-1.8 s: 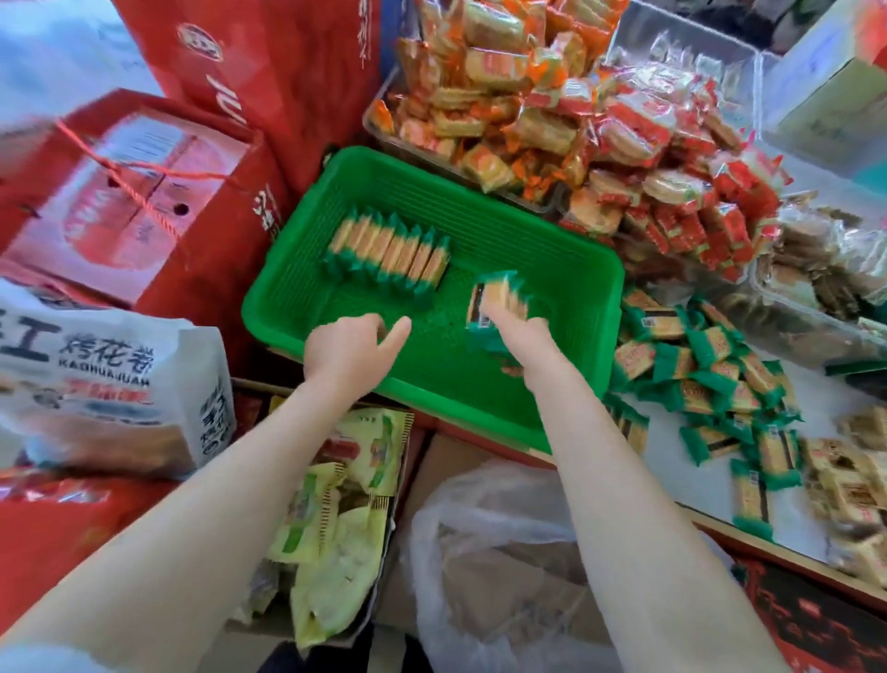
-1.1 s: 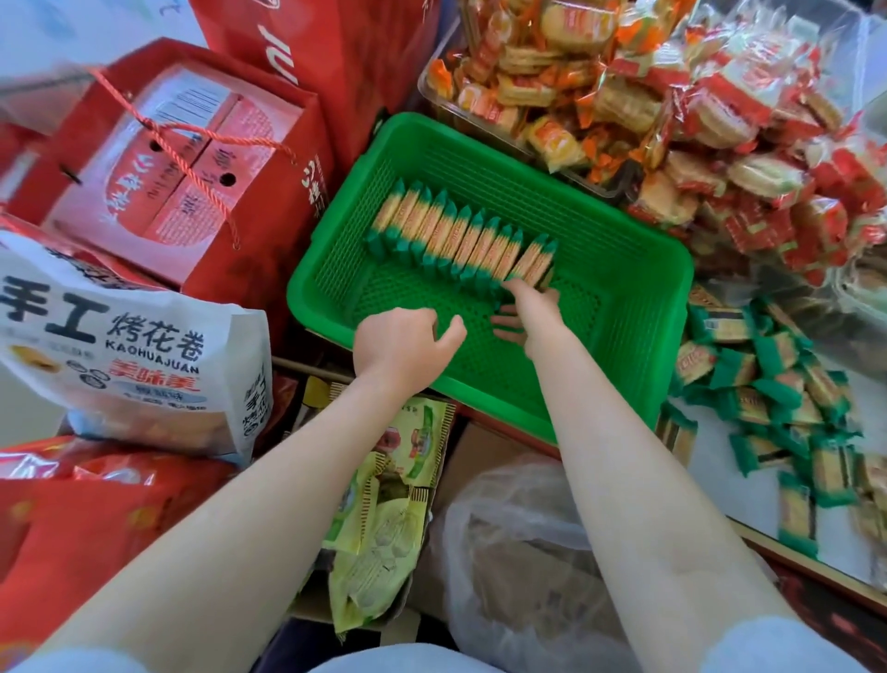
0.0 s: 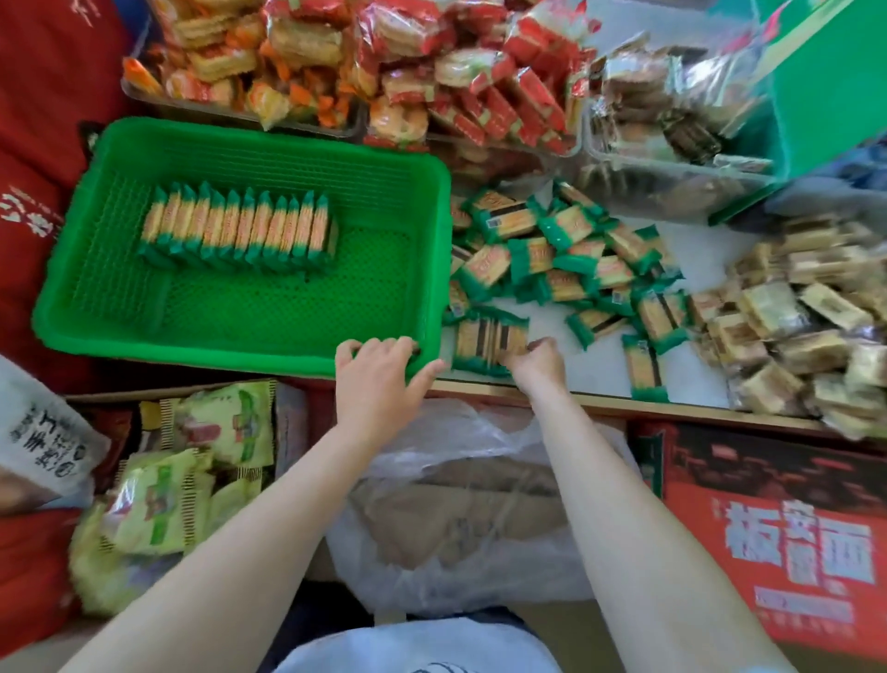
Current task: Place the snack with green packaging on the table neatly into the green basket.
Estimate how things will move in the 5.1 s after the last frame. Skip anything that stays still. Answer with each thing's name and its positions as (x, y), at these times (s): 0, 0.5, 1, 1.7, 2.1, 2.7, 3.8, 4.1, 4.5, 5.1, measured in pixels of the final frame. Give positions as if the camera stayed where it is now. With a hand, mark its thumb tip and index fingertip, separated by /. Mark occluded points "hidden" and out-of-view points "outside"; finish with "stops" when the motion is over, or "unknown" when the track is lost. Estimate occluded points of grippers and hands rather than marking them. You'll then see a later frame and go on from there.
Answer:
bunch of green-wrapped cracker packets: (492, 341) (481, 338) (476, 334) (515, 336) (564, 343) (582, 375) (556, 364) (562, 353) (547, 358) (387, 322)
green-wrapped cracker packet: (660, 318) (660, 318) (660, 318) (660, 318) (660, 318) (660, 318) (657, 319) (616, 333) hidden hidden
left hand: (439, 359)/(407, 357) (440, 360)/(411, 357) (438, 359)/(412, 356) (439, 356)/(412, 348) (548, 325)/(540, 337) (599, 349)/(592, 360) (582, 338)/(571, 354) (591, 322)/(591, 338) (586, 317)/(555, 327) (404, 311)/(420, 302)
right hand: (498, 351)/(528, 352) (487, 334)/(496, 347) (445, 328)/(495, 338) (491, 354)/(539, 344) (547, 355)/(552, 342) (637, 367)/(661, 368) (643, 326)/(648, 340) (624, 349)/(627, 338) (605, 337)/(584, 362) (443, 295)/(399, 294)

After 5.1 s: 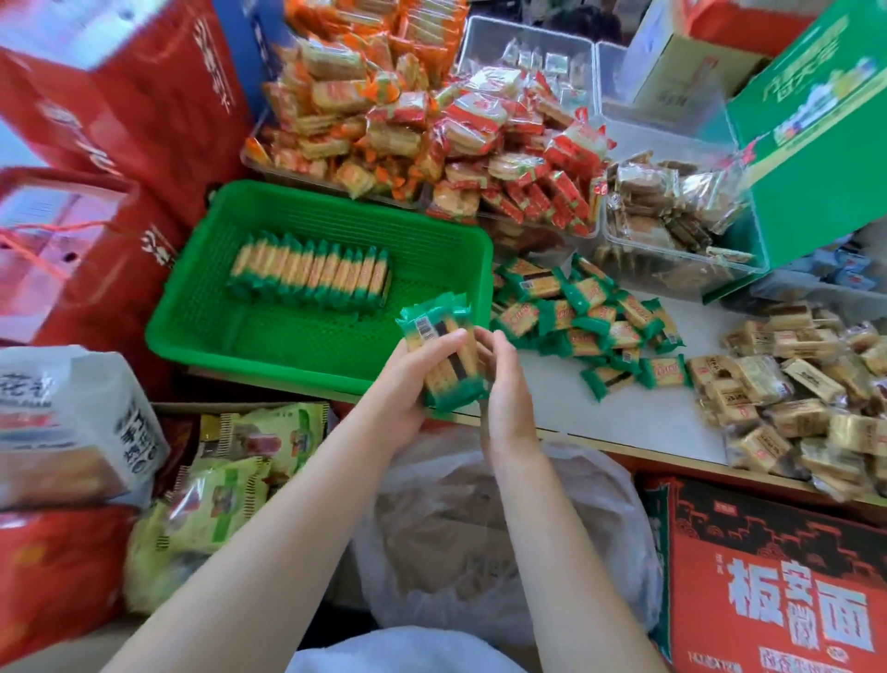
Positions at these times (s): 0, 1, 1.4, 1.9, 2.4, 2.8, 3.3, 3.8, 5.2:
bunch of green-wrapped cracker packets: (445, 352) (417, 283) (414, 285) (413, 297) stops
pair of green-wrapped cracker packets: hidden hidden hidden hidden (553, 315) (538, 324) (513, 321) (515, 318) (490, 298)
left hand: (471, 341)/(475, 338) (328, 337)/(307, 373) (325, 340)/(302, 373) (393, 357)/(373, 381) (478, 356)/(451, 352) (477, 357)/(449, 355) (477, 358)/(450, 357) (477, 355)/(450, 355) (445, 331)/(447, 337)
right hand: (497, 333)/(462, 329) (382, 281)/(440, 285) (381, 289)/(432, 290) (471, 309)/(462, 309) (555, 316)/(537, 329) (532, 329)/(525, 342) (506, 313)/(509, 333) (510, 314)/(515, 328) (475, 303)/(493, 296)

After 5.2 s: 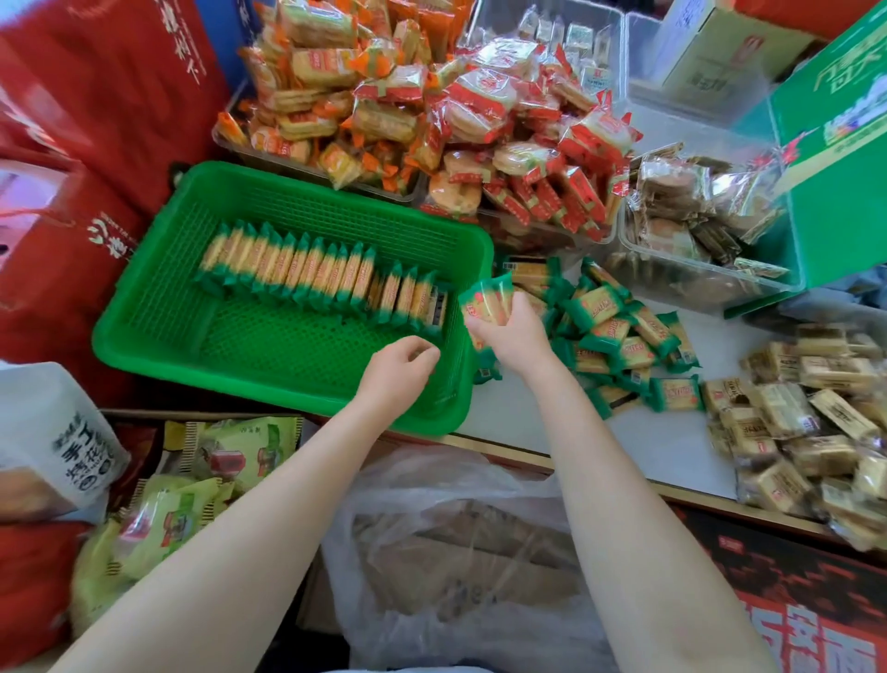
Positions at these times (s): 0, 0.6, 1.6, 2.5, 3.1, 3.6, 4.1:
bunch of green-wrapped cracker packets: (410, 298) (410, 298) (394, 283) (394, 283) (390, 284) (401, 288) (401, 288)
pair of green-wrapped cracker packets: (488, 307) (423, 281) (435, 294) (427, 284) (438, 296) stops
left hand: (433, 347)/(437, 352) (350, 289)/(369, 301) (381, 300)/(405, 288) (387, 294)/(407, 296) (399, 299)/(408, 283) (469, 349)/(454, 330) (470, 352)/(456, 332)
right hand: (469, 316)/(491, 307) (413, 263)/(425, 277) (435, 275)/(421, 280) (415, 281)/(443, 298) (435, 300)/(435, 301) (612, 405)/(613, 417) (593, 411)/(601, 411)

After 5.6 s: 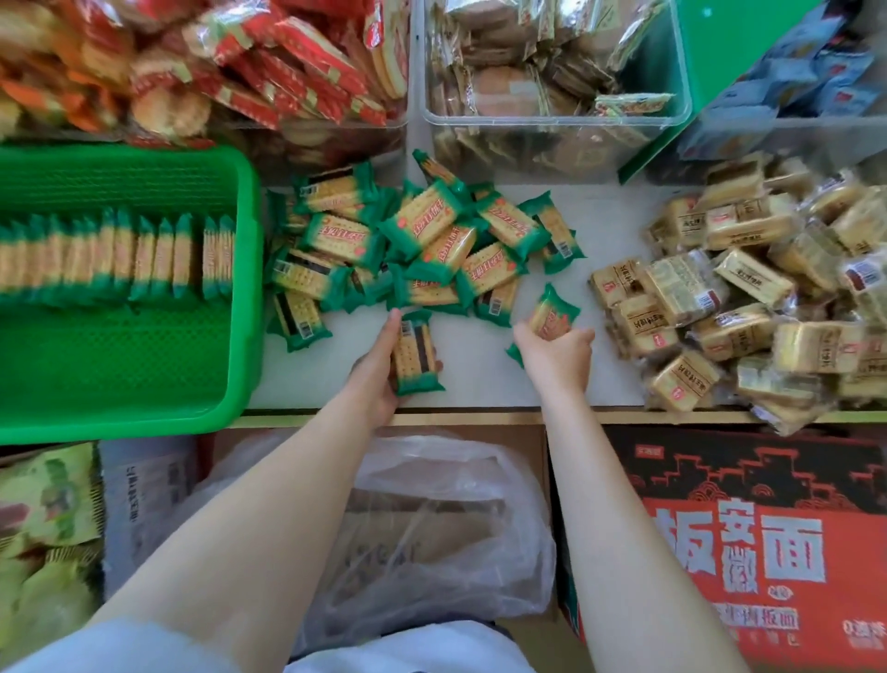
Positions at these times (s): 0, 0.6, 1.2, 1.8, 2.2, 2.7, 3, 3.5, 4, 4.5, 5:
bunch of green-wrapped cracker packets: (414, 352) (413, 348) (412, 344) (418, 343) (417, 364) (128, 412) outside outside outside outside outside
green-wrapped cracker packet: (488, 269) (489, 267) (410, 342) hidden hidden hidden hidden hidden hidden hidden hidden
green-wrapped cracker packet: (446, 250) (446, 250) (446, 250) (452, 258) (444, 359) hidden hidden hidden hidden hidden hidden
left hand: (400, 312)/(426, 339) (423, 329)/(426, 340) (402, 317)/(425, 335) (414, 321)/(421, 335) (411, 337)/(429, 349) (76, 383)/(134, 373) outside outside outside outside (255, 381)/(234, 355)
right hand: (517, 325)/(559, 332) (484, 271)/(490, 285) (421, 346)/(434, 352) (447, 259)/(463, 273) (449, 377)/(466, 366) (17, 394)/(147, 360) outside outside/(35, 310) outside/(28, 337) outside (414, 331)/(417, 319)

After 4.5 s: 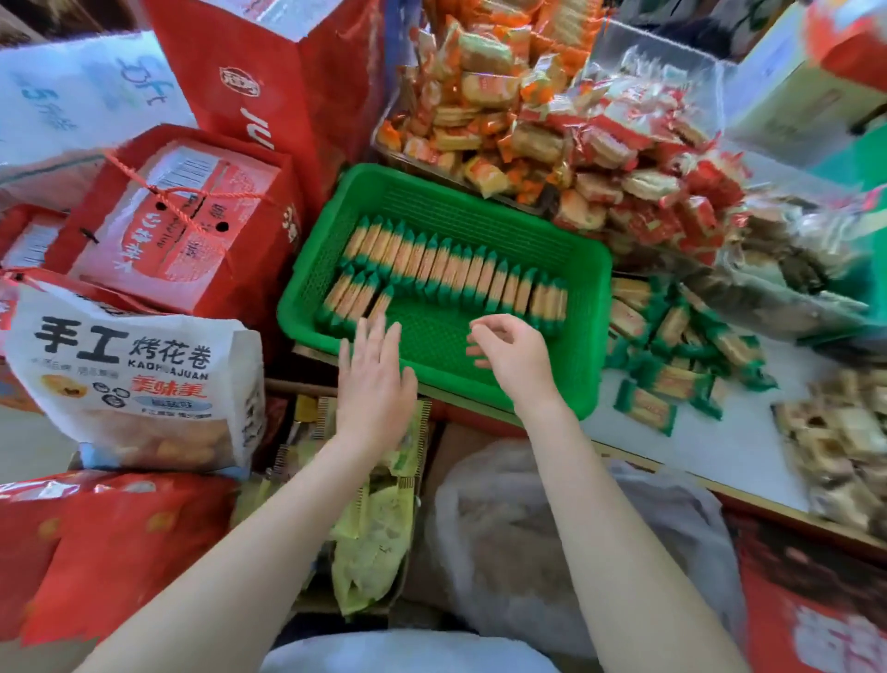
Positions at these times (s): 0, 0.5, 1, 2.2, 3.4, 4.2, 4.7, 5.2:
bunch of green-wrapped cracker packets: (647, 408) (647, 408) (662, 419) (614, 341) (692, 429) (680, 449) (729, 407) (505, 309)
green-wrapped cracker packet: hidden hidden (734, 394) (734, 394) (734, 394) (750, 431) hidden hidden
left hand: (404, 359)/(388, 317) (604, 402)/(570, 378) (611, 379)/(579, 409) (611, 379)/(571, 402) (720, 414)/(690, 424) (711, 433)/(671, 438) (777, 389)/(737, 386) (431, 307)/(426, 316)
right hand: (478, 327)/(472, 327) (700, 407)/(693, 398) (674, 429)/(680, 410) (609, 349)/(621, 331) (759, 404)/(738, 423) (767, 441)/(751, 444) (810, 396)/(748, 382) (491, 287)/(497, 312)

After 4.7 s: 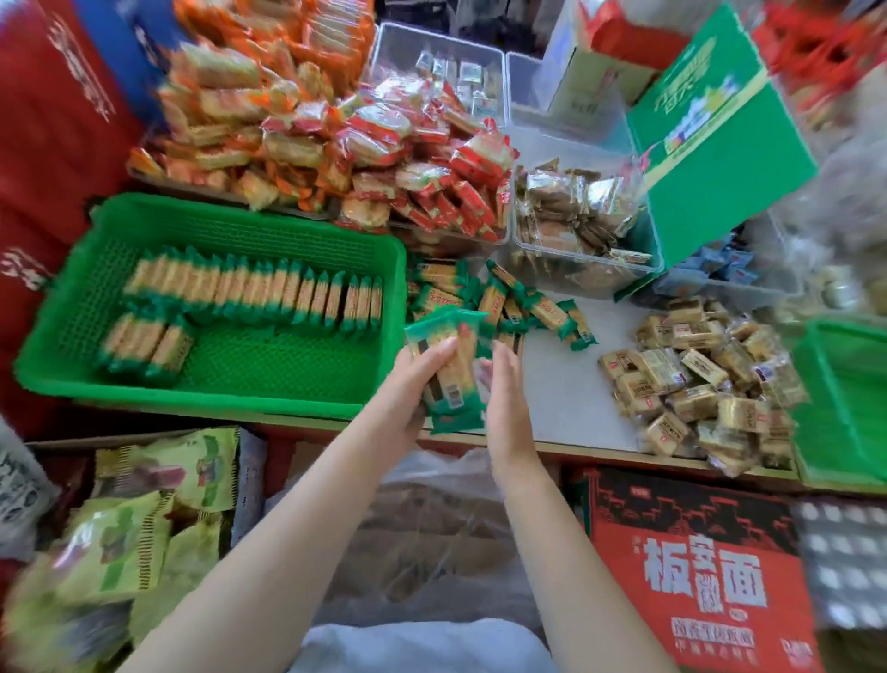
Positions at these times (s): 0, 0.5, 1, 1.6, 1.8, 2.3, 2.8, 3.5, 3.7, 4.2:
bunch of green-wrapped cracker packets: (450, 368) (256, 319) (218, 341) (214, 351) (212, 353) (221, 348) (205, 343) stops
left hand: (463, 343)/(460, 346) (165, 332)/(183, 340) (112, 361)/(134, 370) (114, 362)/(137, 368) (114, 360)/(136, 366) (119, 361)/(137, 364) (121, 359)/(137, 363) (392, 374)/(363, 356) stops
right hand: (490, 343)/(478, 339) (200, 300)/(254, 322) (168, 339)/(256, 333) (173, 319)/(236, 323) (170, 321)/(228, 324) (204, 338)/(249, 340) (183, 343)/(214, 347) (464, 356)/(461, 358) (427, 357)/(434, 361) (389, 346)/(404, 357)

